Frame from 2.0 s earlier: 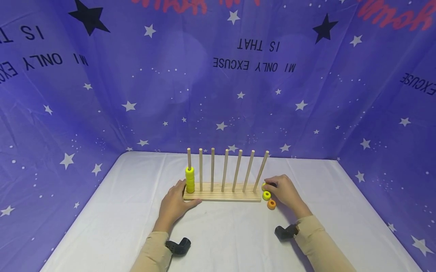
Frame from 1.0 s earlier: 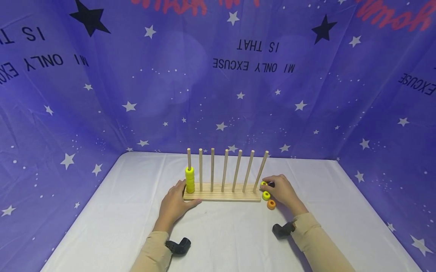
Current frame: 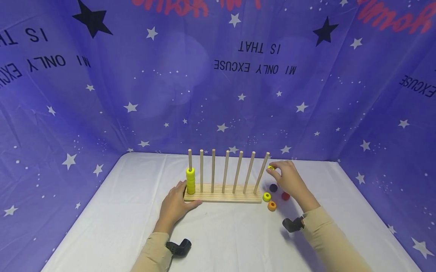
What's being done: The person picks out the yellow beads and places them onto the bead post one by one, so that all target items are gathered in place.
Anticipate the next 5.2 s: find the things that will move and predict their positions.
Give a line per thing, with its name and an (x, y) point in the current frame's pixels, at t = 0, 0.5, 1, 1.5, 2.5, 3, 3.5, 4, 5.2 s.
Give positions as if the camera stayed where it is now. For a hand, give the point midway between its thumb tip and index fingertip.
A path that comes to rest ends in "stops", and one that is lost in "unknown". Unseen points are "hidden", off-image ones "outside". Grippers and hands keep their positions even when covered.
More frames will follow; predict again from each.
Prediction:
yellow bead: (271, 168) (273, 151) (266, 138) (242, 135) (189, 144) (189, 147) (190, 166) stops
right hand: (268, 168) (270, 151) (263, 138) (238, 134) (183, 146) (183, 149) (184, 148) (195, 144) (270, 139)

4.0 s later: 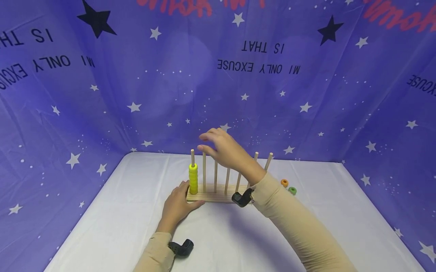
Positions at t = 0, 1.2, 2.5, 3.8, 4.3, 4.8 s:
right hand: (197, 144) (274, 140) (273, 183) (269, 194) (274, 195) (275, 197)

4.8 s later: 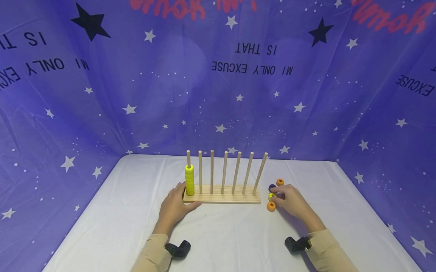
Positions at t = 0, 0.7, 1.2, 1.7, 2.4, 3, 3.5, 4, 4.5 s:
yellow bead: (272, 196) (272, 193) (277, 167) (275, 146) (236, 139) (202, 144) (189, 149) (188, 151) (187, 154)
right hand: (270, 196) (271, 193) (276, 167) (272, 146) (233, 139) (198, 145) (184, 149) stops

